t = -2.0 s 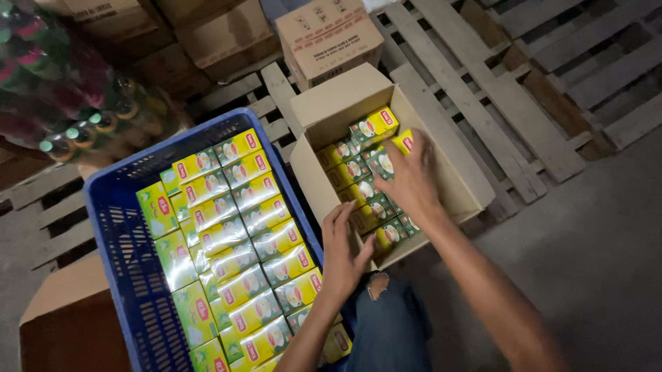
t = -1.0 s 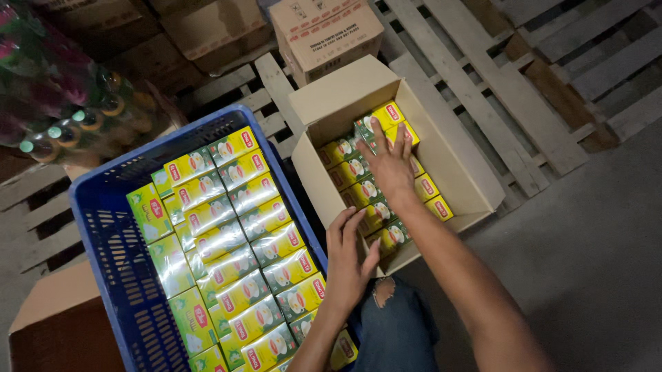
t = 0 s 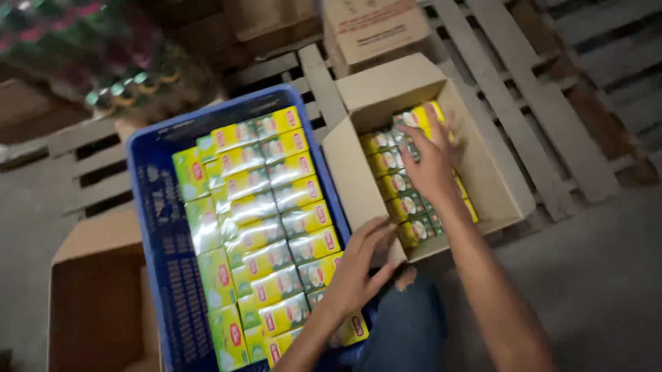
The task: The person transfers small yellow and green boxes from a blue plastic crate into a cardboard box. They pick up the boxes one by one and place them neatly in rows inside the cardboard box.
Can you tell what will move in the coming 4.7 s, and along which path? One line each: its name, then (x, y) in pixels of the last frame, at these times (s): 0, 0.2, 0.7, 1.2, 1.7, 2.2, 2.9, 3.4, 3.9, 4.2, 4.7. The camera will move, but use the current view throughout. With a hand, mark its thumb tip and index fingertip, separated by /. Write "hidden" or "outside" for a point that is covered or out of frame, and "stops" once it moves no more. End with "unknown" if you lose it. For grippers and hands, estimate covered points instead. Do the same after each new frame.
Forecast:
yellow and dark green tea box: (283, 346) (283, 346) (283, 346) (286, 347) (281, 351) (273, 357) (349, 315) (432, 185) (379, 138) stops
left hand: (397, 261)/(394, 225) (320, 304)/(325, 277) (275, 369)/(263, 336) (273, 370)/(264, 336) outside/(260, 328) outside/(247, 345) (332, 347)/(322, 290) (402, 269)/(399, 237) (415, 269)/(415, 253) stops
right hand: (405, 147)/(397, 129) (394, 189)/(394, 173) (347, 278)/(344, 267) (348, 274)/(339, 267) (346, 277)/(339, 268) (350, 277)/(340, 271) (354, 344)/(346, 288) (440, 207)/(427, 167) (399, 149)/(372, 123) (393, 145)/(373, 119) (408, 149)/(370, 127)

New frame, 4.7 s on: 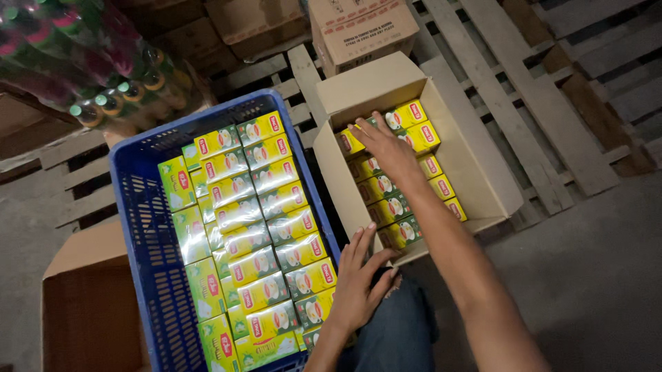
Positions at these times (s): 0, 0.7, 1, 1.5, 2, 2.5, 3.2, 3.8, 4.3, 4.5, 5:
yellow and dark green tea box: (272, 321) (272, 321) (272, 321) (272, 321) (272, 319) (242, 335) (375, 259) (370, 158) (366, 163) stops
left hand: (391, 270)/(394, 254) (388, 285)/(396, 254) (302, 334)/(308, 313) (257, 351)/(241, 323) (263, 345)/(250, 312) (244, 368)/(221, 327) (369, 287)/(348, 231) (396, 277)/(390, 241) stops
right hand: (390, 148)/(350, 127) (374, 153)/(360, 133) (377, 182)/(367, 159) (339, 276)/(328, 268) (339, 271)/(327, 264) (329, 290)/(321, 279) (388, 280)/(373, 237) (376, 171)/(360, 148) (378, 172)/(355, 148) (375, 172)/(359, 145) (376, 187)/(362, 137)

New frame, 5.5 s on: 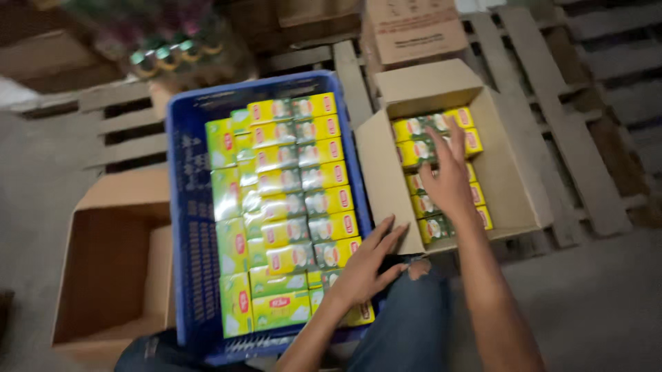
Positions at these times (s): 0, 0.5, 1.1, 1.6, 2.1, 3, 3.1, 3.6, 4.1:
yellow and dark green tea box: (289, 258) (289, 258) (287, 259) (267, 270) (292, 287) (447, 183) (434, 183) (415, 175) (408, 178)
left hand: (407, 267)/(408, 226) (281, 282)/(270, 252) (276, 281)/(267, 247) (255, 292)/(249, 261) (290, 317)/(271, 266) (436, 266)/(436, 227) (441, 270)/(436, 238) (437, 268)/(434, 240) (429, 269)/(428, 245)
right hand: (426, 165)/(425, 129) (343, 273)/(338, 250) (345, 265)/(340, 249) (348, 265)/(341, 250) (341, 294)/(341, 254) (451, 203)/(444, 169) (440, 198)/(430, 169) (422, 188)/(413, 150) (417, 186)/(408, 157)

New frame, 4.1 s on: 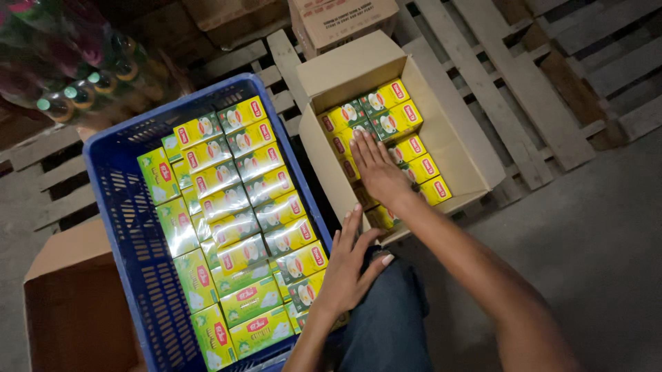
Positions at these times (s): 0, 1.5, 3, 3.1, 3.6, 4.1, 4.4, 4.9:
yellow and dark green tea box: (241, 255) (241, 255) (334, 242) (349, 237) (414, 167) (375, 184) (373, 186) (368, 190)
left hand: (387, 258)/(382, 233) (238, 299)/(215, 265) (322, 276)/(305, 229) (338, 267)/(321, 221) (376, 230)/(361, 196) (384, 230)/(369, 202) stops
right hand: (370, 169)/(353, 142) (304, 270)/(291, 265) (351, 271)/(359, 210) (364, 272)/(367, 206) (422, 190)/(420, 152) (389, 194)/(373, 170) (390, 198)/(367, 162) (396, 197)/(357, 164)

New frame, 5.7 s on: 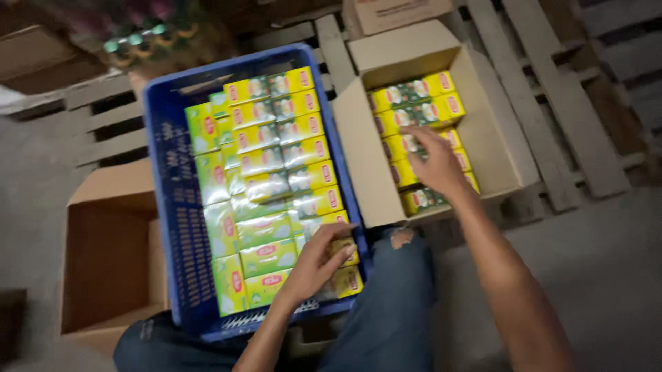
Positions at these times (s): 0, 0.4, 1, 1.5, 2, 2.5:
yellow and dark green tea box: (339, 284) (339, 284) (339, 284) (329, 281) (301, 288) (267, 296)
left hand: (355, 251)/(356, 226) (302, 296)/(298, 268) (314, 306)/(309, 275) (308, 307)/(308, 275) (275, 316)/(276, 270) (256, 320)/(250, 279)
right hand: (413, 154)/(397, 130) (394, 204)/(387, 194) (408, 237)/(402, 229) (410, 237)/(404, 230) (403, 237)/(396, 231) (395, 236)/(388, 231)

